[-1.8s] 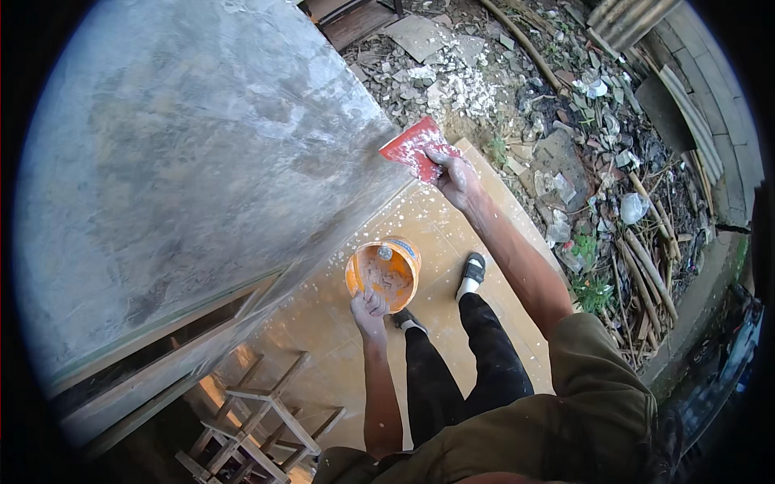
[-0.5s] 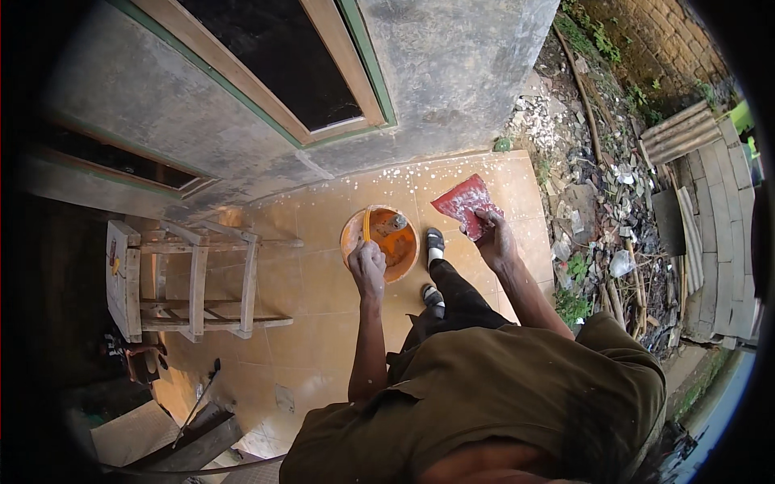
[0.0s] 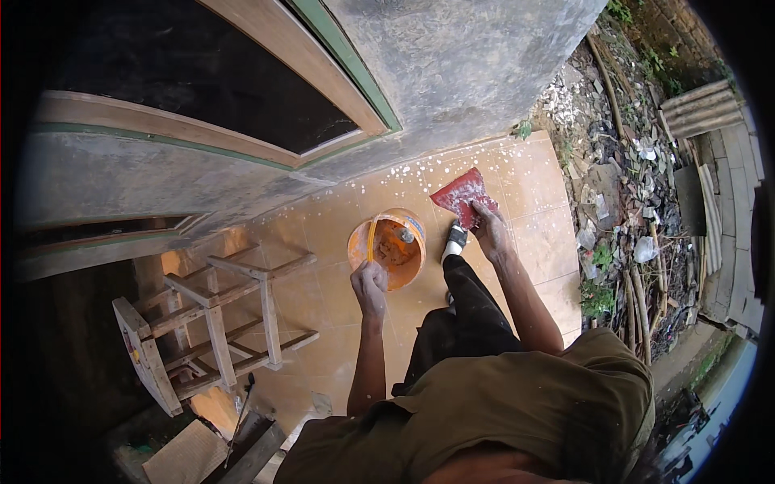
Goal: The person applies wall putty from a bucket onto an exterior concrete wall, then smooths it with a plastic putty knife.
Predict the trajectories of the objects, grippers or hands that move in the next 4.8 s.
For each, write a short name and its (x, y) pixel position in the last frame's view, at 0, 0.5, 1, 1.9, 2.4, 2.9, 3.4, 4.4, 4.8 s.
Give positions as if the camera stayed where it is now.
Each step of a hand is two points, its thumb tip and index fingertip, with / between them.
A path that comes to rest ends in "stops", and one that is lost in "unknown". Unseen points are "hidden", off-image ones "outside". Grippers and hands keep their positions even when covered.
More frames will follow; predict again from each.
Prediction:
orange plastic bucket: (386, 249) (378, 200) (368, 185) (380, 194) (377, 190) (368, 189) (357, 200) stops
red plastic putty knife: (464, 196) (428, 138) (420, 190) (382, 203) (384, 204) (375, 209) (370, 214) (379, 210) (407, 188)
left hand: (370, 265)/(370, 282) (368, 210)/(369, 222) (361, 200)/(368, 203) (381, 218)/(390, 220) (387, 216)/(393, 218) (378, 213)/(386, 217) (370, 220)/(378, 222) (356, 213)/(362, 215) (342, 207)/(347, 209)
right hand: (478, 205)/(472, 202) (445, 147)/(440, 145) (428, 206)/(429, 202) (393, 219)/(397, 215) (397, 215)/(400, 211) (390, 217)/(390, 214) (385, 221)/(384, 218) (390, 220)/(392, 218) (418, 199)/(417, 197)

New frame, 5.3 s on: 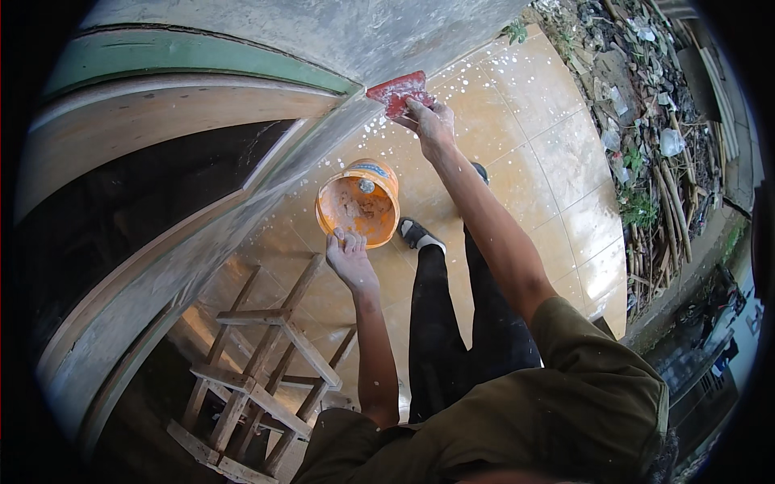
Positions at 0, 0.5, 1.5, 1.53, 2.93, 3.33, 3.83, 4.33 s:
orange plastic bucket: (358, 206) (367, 204) (359, 205) (359, 206) (350, 215) stops
red plastic putty knife: (400, 93) (390, 76) (400, 79) (396, 79) (398, 78) (389, 69) (394, 66) (400, 83)
left hand: (332, 233)/(341, 240) (351, 230)/(357, 237) (342, 235)/(347, 240) (343, 235)/(347, 240) (337, 241)/(341, 249) stops
right hand: (409, 100)/(406, 99) (396, 76)/(394, 79) (415, 86)/(412, 84) (412, 84)/(409, 82) (402, 78)/(401, 76) (393, 59)/(389, 56) (406, 77)/(401, 73) (404, 83)/(405, 79)

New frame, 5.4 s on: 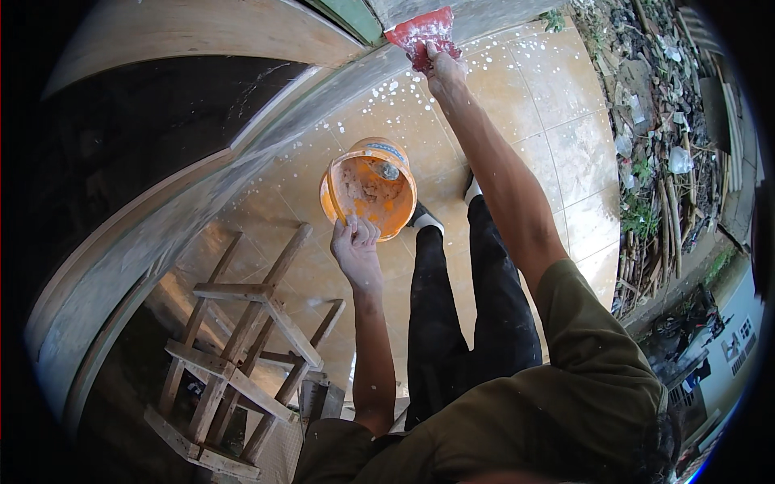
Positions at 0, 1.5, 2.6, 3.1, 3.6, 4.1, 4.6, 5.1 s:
orange plastic bucket: (368, 190) (357, 207) (371, 206) (376, 201) (372, 213) (369, 210) (358, 205) (358, 200)
red plastic putty knife: (424, 35) (421, 24) (414, 30) (418, 37) (451, 22) (422, 46) (429, 35) (442, 24)
left hand: (350, 222)/(354, 233) (340, 239)/(342, 250) (353, 238)/(355, 249) (357, 235)/(360, 248) (356, 246)/(359, 257) (352, 242)/(354, 254) (342, 239)/(344, 250) (340, 231)/(340, 245)
right hand: (428, 44)/(432, 42) (433, 13)/(436, 11) (412, 26)/(415, 24) (420, 43)/(424, 43) (461, 38)/(459, 28) (425, 50)/(431, 49) (430, 32)/(433, 27) (459, 32)/(451, 22)

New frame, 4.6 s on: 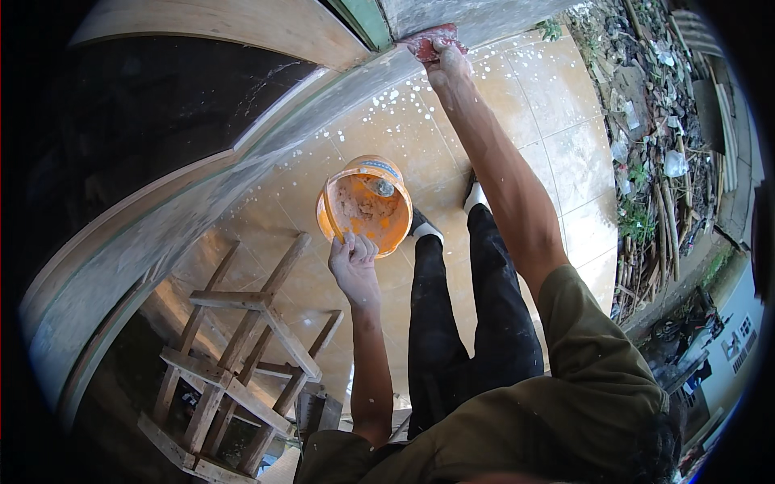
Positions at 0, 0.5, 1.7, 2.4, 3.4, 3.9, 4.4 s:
red plastic putty knife: (432, 42) (447, 31) (432, 39) (430, 41) (424, 59) (427, 48) (421, 32)
right hand: (434, 39)/(437, 36) (463, 39)/(456, 29) (436, 33)/(437, 30) (436, 49)/(438, 44) (451, 76)/(431, 59) (435, 52)/(434, 46) (433, 31)/(440, 27)

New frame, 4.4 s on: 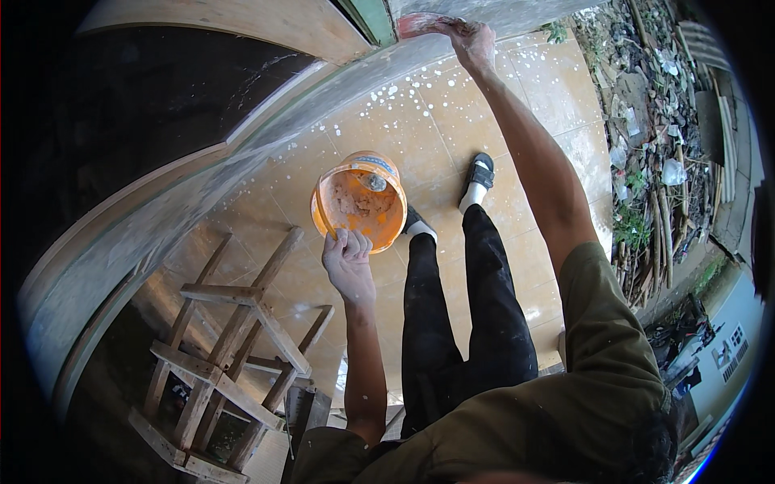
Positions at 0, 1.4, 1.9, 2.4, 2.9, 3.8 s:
orange plastic bucket: (358, 203) (355, 218) (364, 225) (352, 273) (337, 356) (420, 448)
red plastic putty knife: (427, 25) (440, 22) (436, 36) (535, 115) (487, 316) (540, 385)
left hand: (342, 235)/(342, 250) (338, 250)/(341, 263) (346, 253)/(349, 266) (340, 295)/(341, 309) (322, 371)/(323, 383) (395, 453)/(399, 456)
right hand: (440, 26)/(447, 22) (456, 37)/(448, 33) (442, 32)/(436, 32) (555, 136)/(542, 124) (519, 333)/(512, 322) (556, 388)/(551, 382)

